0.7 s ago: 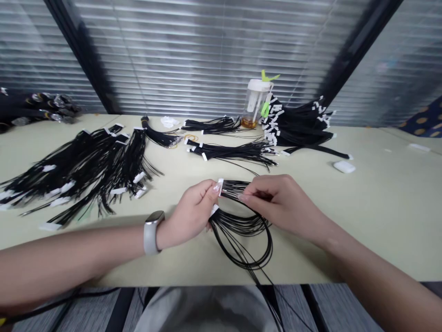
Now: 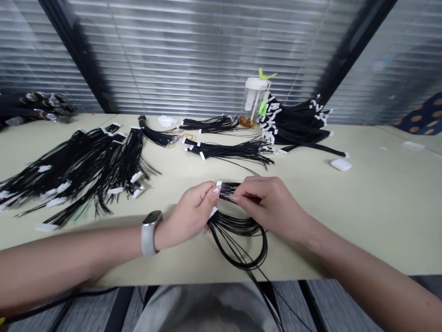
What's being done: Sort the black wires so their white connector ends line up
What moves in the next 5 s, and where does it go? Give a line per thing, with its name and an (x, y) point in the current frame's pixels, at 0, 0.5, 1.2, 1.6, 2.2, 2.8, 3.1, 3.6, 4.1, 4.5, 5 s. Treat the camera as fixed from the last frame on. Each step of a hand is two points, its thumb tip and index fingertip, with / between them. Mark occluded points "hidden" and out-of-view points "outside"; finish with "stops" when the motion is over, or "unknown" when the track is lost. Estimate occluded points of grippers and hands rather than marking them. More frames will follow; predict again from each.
black wire harness with white connectors: (238, 222) (237, 215) (235, 205) (234, 205) (237, 203) (238, 218) (237, 219) (236, 218) (237, 226) stops
left hand: (222, 187)/(214, 207) (218, 179)/(214, 200) (212, 175)/(212, 193) (211, 174)/(214, 190) (212, 173)/(215, 189) (216, 181)/(212, 201) (215, 181)/(211, 203) (217, 181)/(211, 203) (221, 190)/(211, 208) stops
right hand: (240, 197)/(235, 205) (244, 199)/(249, 185) (237, 222)/(240, 230) (235, 215)/(246, 227) (275, 170)/(264, 164) (246, 193)/(252, 203) (246, 195)/(252, 207) (243, 199)/(243, 209) (237, 200)/(244, 213) (238, 200)/(247, 213) (240, 199)/(249, 213)

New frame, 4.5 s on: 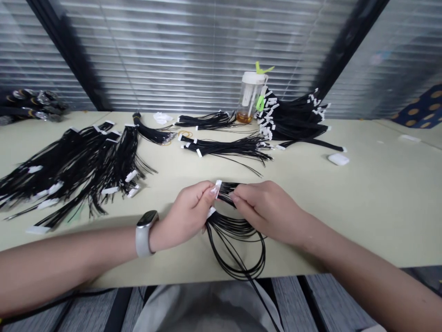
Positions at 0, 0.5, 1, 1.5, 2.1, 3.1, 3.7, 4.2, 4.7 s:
black wire harness with white connectors: (235, 224) (235, 224) (236, 223) (235, 221) (238, 225) (233, 208) (235, 208) (235, 214) (236, 217)
left hand: (218, 187)/(210, 207) (217, 185)/(209, 205) (218, 186)/(210, 206) (219, 184)/(210, 206) (221, 189)/(217, 207) (212, 175)/(210, 193) (216, 176)/(209, 195) (216, 178)/(210, 196) (217, 180)/(209, 201)
right hand: (235, 198)/(245, 211) (238, 196)/(247, 211) (237, 196)/(247, 209) (238, 197)/(242, 206) (240, 197)/(246, 211) (226, 220)/(239, 238) (226, 217)/(234, 232) (297, 155)/(288, 140) (245, 191)/(247, 199)

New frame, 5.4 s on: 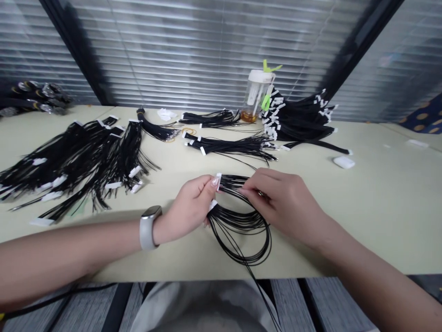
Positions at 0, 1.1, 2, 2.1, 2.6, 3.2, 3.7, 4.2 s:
black wire harness with white connectors: (240, 218) (238, 216) (236, 201) (238, 199) (239, 222) (239, 224) stops
left hand: (222, 180)/(214, 202) (221, 176)/(215, 197) (210, 167)/(213, 184) (211, 168)/(214, 184) (221, 180)/(215, 200) (221, 183)/(216, 204) stops
right hand: (249, 191)/(247, 197) (248, 193)/(252, 189) (275, 191)/(272, 193) (301, 164)/(294, 154) (247, 190)/(244, 196) (246, 198)/(243, 207) (242, 199)/(248, 210) (244, 204)/(251, 213)

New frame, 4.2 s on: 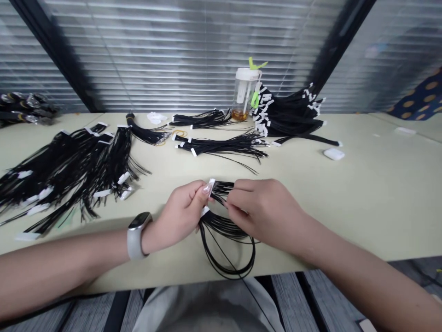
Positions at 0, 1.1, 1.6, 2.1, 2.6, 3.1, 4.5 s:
left hand: (211, 185)/(208, 205) (204, 179)/(203, 200) (207, 180)/(204, 201) stops
right hand: (233, 202)/(241, 212) (226, 197)/(232, 206) (234, 198)/(235, 209) (233, 198)/(239, 212) (232, 198)/(236, 209) (228, 200)/(231, 207) (231, 195)/(223, 201)

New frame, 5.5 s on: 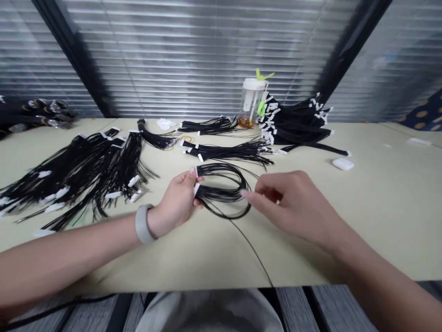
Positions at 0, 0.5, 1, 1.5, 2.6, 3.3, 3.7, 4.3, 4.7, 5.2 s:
black wire harness with white connectors: (223, 193) (225, 197) (234, 220) (233, 222) (233, 226) (231, 223) (231, 225) (231, 227) (233, 228) (234, 230)
left hand: (200, 166)/(202, 181) (202, 168)/(205, 183) (215, 185)/(209, 205) (214, 187)/(209, 208) (217, 188)/(210, 209) (212, 187)/(210, 205) (213, 189)/(212, 206) (215, 188)/(214, 206) (214, 190)/(214, 207) (217, 192)/(215, 209)
right hand: (244, 199)/(255, 205) (298, 147)/(293, 129) (235, 193)/(235, 203) (234, 197)/(230, 204) (231, 200)/(229, 205) stops

